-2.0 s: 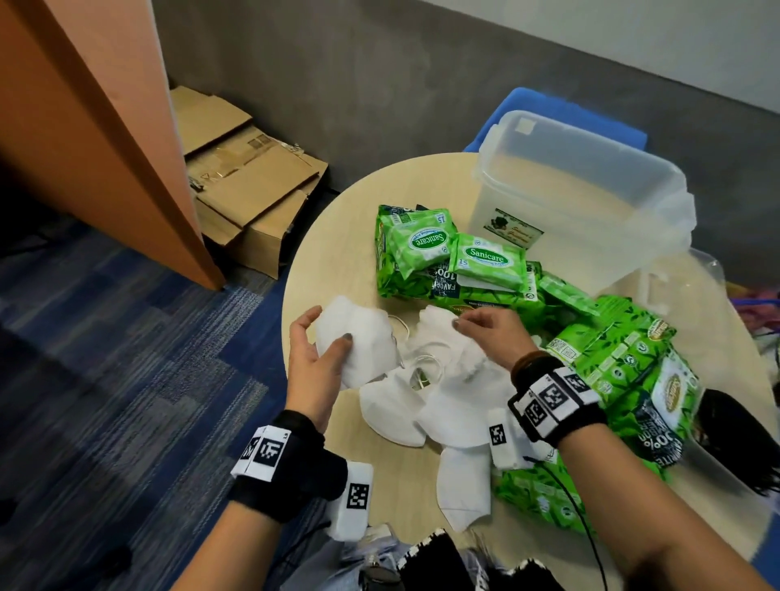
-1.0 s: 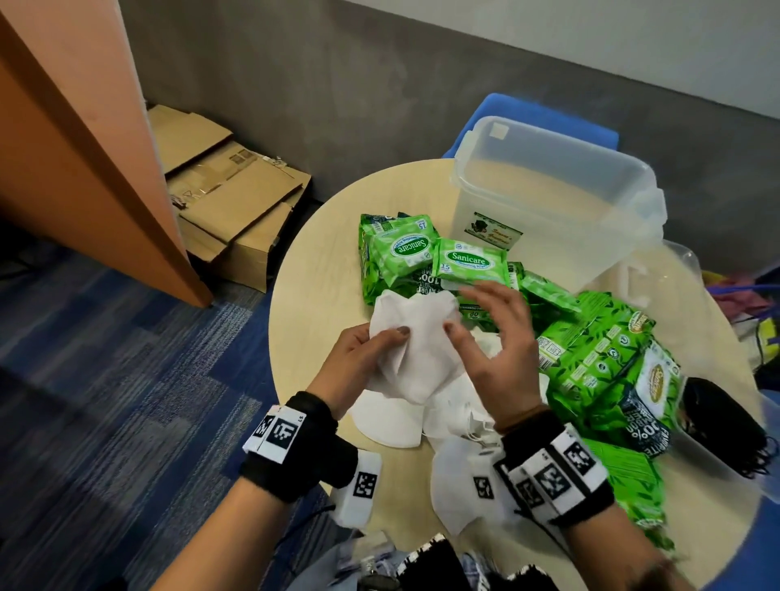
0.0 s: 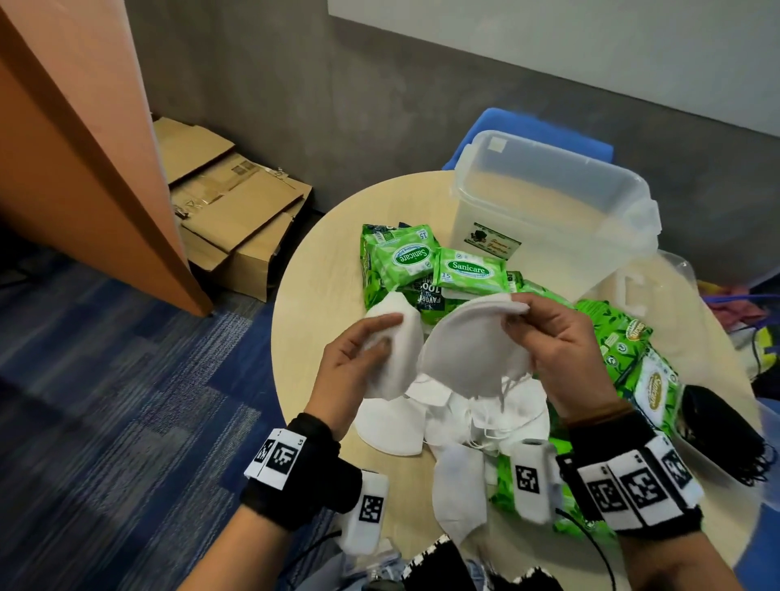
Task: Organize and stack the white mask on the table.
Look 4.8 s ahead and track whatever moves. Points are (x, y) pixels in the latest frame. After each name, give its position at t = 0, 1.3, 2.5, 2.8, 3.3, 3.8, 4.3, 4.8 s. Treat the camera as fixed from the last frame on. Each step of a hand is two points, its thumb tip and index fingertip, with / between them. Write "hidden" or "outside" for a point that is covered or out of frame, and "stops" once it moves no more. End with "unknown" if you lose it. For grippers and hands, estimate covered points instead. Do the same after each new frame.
stack of white face masks: (394, 346) (412, 364) (409, 359) (402, 360) (389, 364) (372, 368) (274, 337) (290, 391)
white face mask: (473, 346) (416, 358) hidden hidden hidden hidden hidden hidden
left hand: (391, 343)/(403, 321) (425, 356)/(421, 326) (402, 323)/(390, 299) (395, 322)/(395, 315) (376, 319)/(378, 310) (372, 334)/(378, 334) (268, 323)/(271, 309) (284, 378)/(291, 364)
right hand: (497, 320)/(492, 311) (428, 344)/(428, 304) (427, 356)/(433, 315) (426, 357)/(421, 290) (413, 361)/(415, 305) (378, 357)/(387, 270) (431, 321)/(425, 301) (389, 413)/(383, 405)

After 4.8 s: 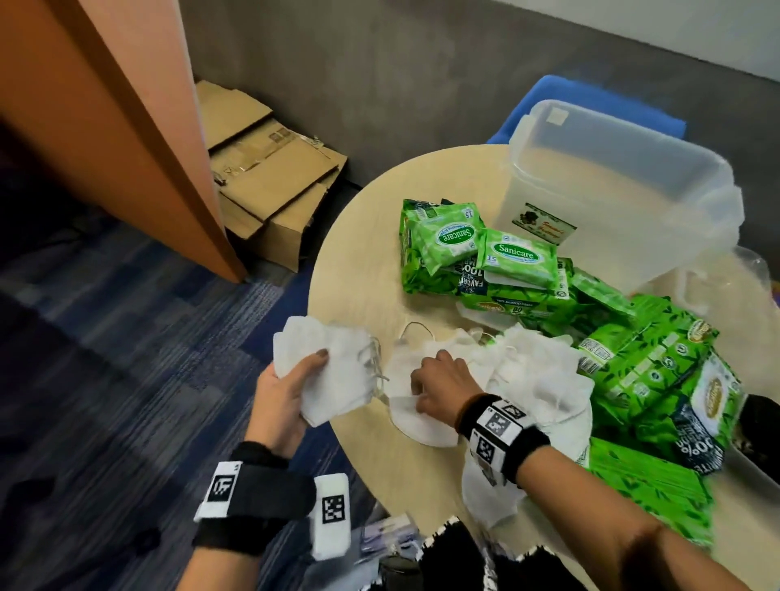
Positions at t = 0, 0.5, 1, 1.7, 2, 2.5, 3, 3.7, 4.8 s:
stack of white face masks: (327, 367) (384, 361) (408, 359) (420, 374) (423, 372) (427, 382) (429, 390) (422, 377) (295, 415)
white face mask: (423, 412) (461, 361) (411, 365) (423, 386) (433, 386) (439, 393) (443, 401) hidden hidden
left hand: (322, 353)/(328, 340) (385, 337)/(394, 332) (402, 330)/(416, 323) (411, 335)/(430, 331) (407, 316)/(442, 324) (422, 344)/(431, 314) (431, 349)/(438, 305) (421, 324)/(432, 301) (291, 413)/(303, 397)
right hand: (421, 395)/(415, 387) (457, 348)/(446, 326) (416, 320)/(428, 288) (437, 344)/(421, 299) (433, 327)/(428, 321) (450, 344)/(455, 344) (439, 371)/(449, 379) (447, 351)/(435, 318) (420, 369)/(416, 359)

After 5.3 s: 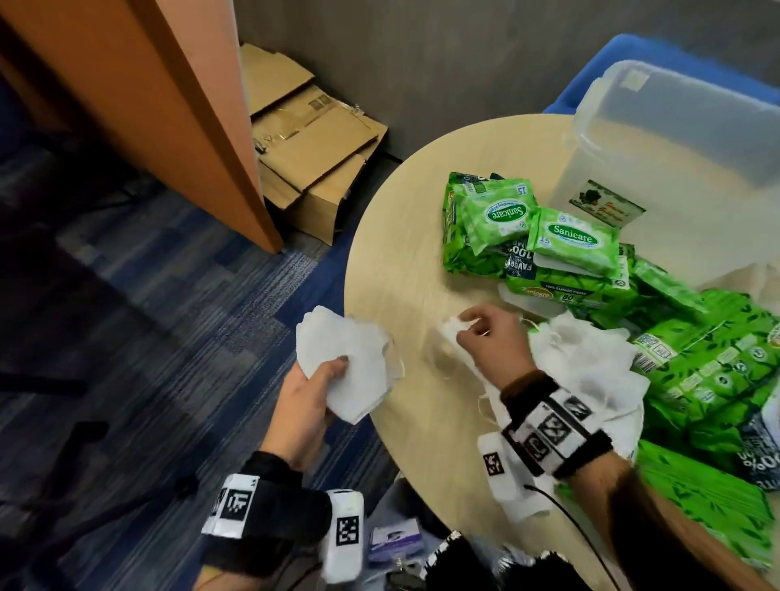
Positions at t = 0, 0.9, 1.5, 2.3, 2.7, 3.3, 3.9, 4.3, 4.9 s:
stack of white face masks: (345, 363) (628, 332) (625, 376) (522, 370) (369, 351) (390, 354) (471, 301) (513, 273) (481, 299)
white face mask: (461, 338) (658, 363) hidden hidden hidden hidden hidden hidden hidden
white face mask: hidden hidden hidden hidden (502, 353) (490, 333) (541, 275) (546, 272) hidden
left hand: (341, 360)/(347, 335) (651, 335)/(678, 321) (657, 325)/(659, 289) (545, 335)/(536, 313) (365, 316)/(372, 308) (384, 334)/(391, 318) (457, 281)/(472, 262) (494, 279)/(520, 255) (469, 259)/(480, 249)
right hand: (461, 333)/(460, 321) (650, 310)/(694, 271) (672, 294)/(693, 239) (549, 363)/(539, 302) (608, 337)/(602, 321) (504, 346)/(501, 344) (557, 269)/(545, 264) (505, 302)/(500, 269) (545, 282)/(565, 250)

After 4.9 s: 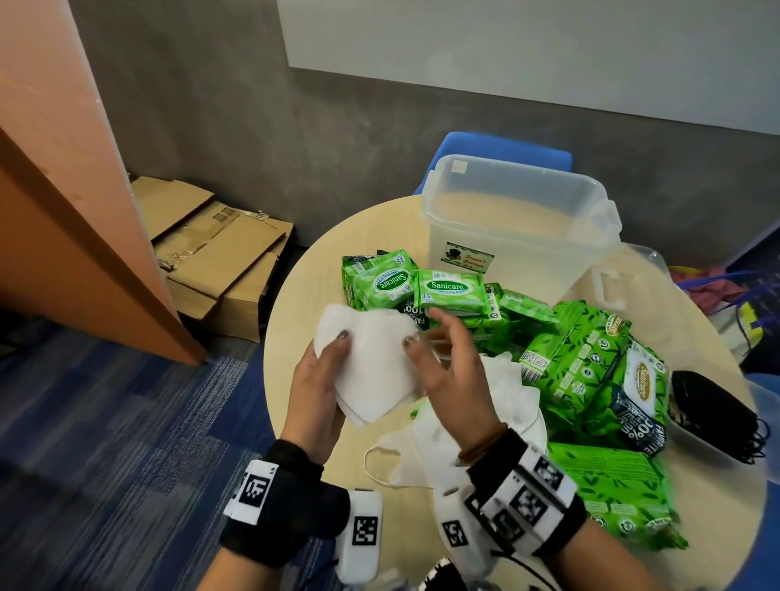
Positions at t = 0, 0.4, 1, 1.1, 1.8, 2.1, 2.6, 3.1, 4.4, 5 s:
stack of white face masks: (369, 362) (341, 370) (293, 409) (302, 412) (384, 371) (389, 375) (383, 379) (399, 390) (403, 395) (414, 401)
white face mask: (412, 455) (412, 455) (407, 454) (389, 414) (410, 387) (419, 397) (526, 390) (487, 463) (422, 421) hidden
left hand: (349, 332)/(361, 320) (331, 364)/(324, 335) (291, 400)/(286, 373) (296, 404)/(292, 379) (396, 376)/(389, 343) (399, 375)/(384, 339) (341, 349)/(367, 343) (382, 362)/(400, 354) (371, 346)/(391, 356) (407, 380)/(405, 363)
right hand: (409, 336)/(424, 305) (407, 351)/(410, 336) (407, 418)/(404, 418) (405, 391)/(404, 392) (465, 382)/(435, 350) (437, 368)/(437, 350) (533, 329)/(524, 315) (440, 406)/(442, 411) (414, 372)/(399, 331) (428, 401)/(408, 378)

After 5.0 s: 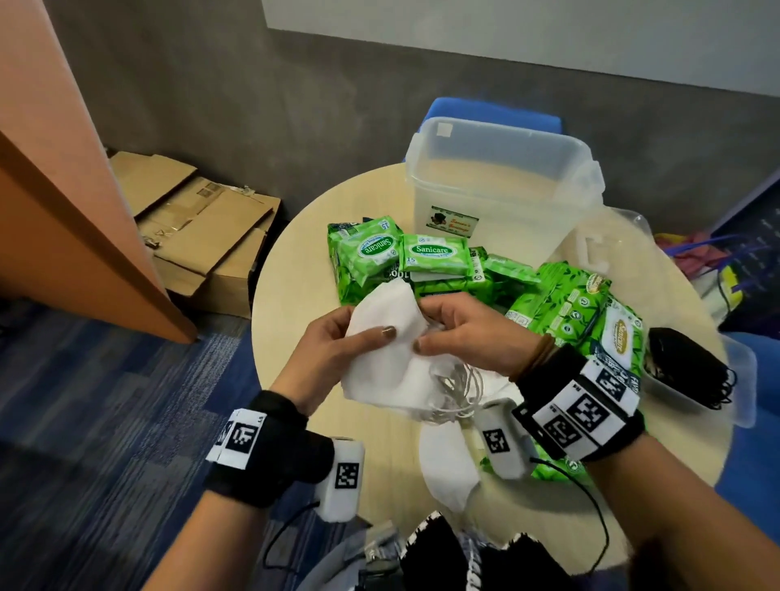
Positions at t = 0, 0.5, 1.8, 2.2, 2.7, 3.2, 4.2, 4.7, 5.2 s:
stack of white face masks: (396, 353) (347, 400) (395, 341) (393, 341) (391, 348) (390, 383) (356, 383) (319, 391) (317, 387)
white face mask: (447, 464) (449, 467) (406, 349) (403, 344) (399, 353) hidden hidden hidden hidden
white face mask: hidden hidden hidden hidden hidden hidden hidden (454, 327) (439, 302)
left hand: (388, 332)/(388, 318) (329, 377)/(334, 365) (365, 309)/(408, 311) (375, 322)/(394, 314) (372, 324)/(392, 318) (380, 329)/(397, 341) (349, 370)/(348, 357) (315, 378)/(314, 363) (310, 372)/(312, 360)
right hand: (409, 352)/(390, 332) (429, 436)/(429, 434) (405, 365)/(390, 350) (466, 328)/(472, 340) (405, 340)/(415, 359) (381, 339)/(374, 321) (413, 335)/(417, 328) (439, 343)/(427, 340) (432, 283)/(431, 285)

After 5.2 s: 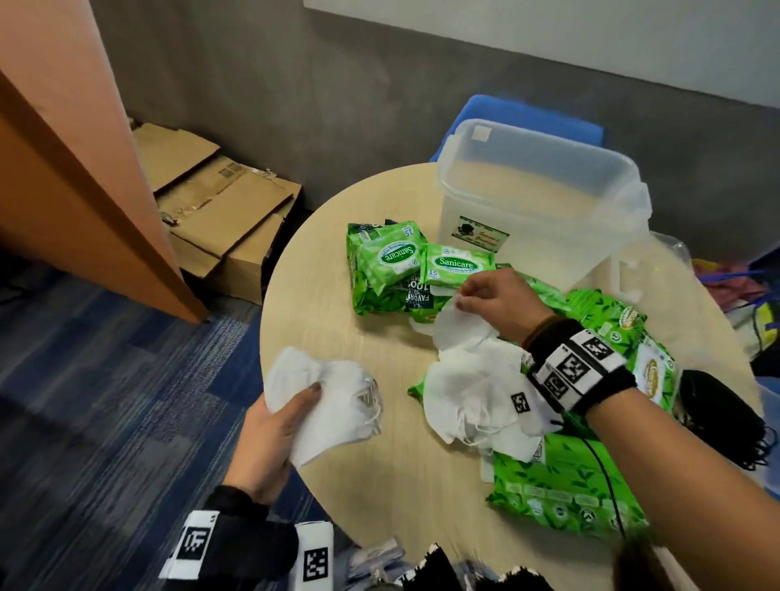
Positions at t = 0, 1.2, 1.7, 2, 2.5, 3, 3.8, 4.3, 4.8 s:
stack of white face masks: (323, 403) (415, 407) (343, 417) (304, 418) (315, 412) (326, 408) (361, 373) (386, 392) (395, 373)
white face mask: (461, 324) (418, 394) hidden hidden hidden hidden hidden hidden hidden
white face mask: (423, 327) (423, 327) (423, 327) (423, 327) (423, 327) (431, 328) (479, 348) (430, 399) (440, 388)
left hand: (316, 388)/(320, 373) (404, 373)/(414, 355) (314, 395)/(324, 377) (281, 401)/(291, 383) (295, 396)/(304, 378) (305, 391)/(314, 376) (353, 352)/(355, 336) (359, 323)/(406, 331) (385, 339)/(403, 329)
right hand: (455, 303)/(454, 304) (405, 349)/(413, 329) (419, 389)/(418, 377) (489, 329)/(489, 335) (468, 334)/(459, 336) (466, 342)/(454, 346) (478, 312)/(472, 303) (419, 350)/(417, 337) (448, 348)/(450, 339)

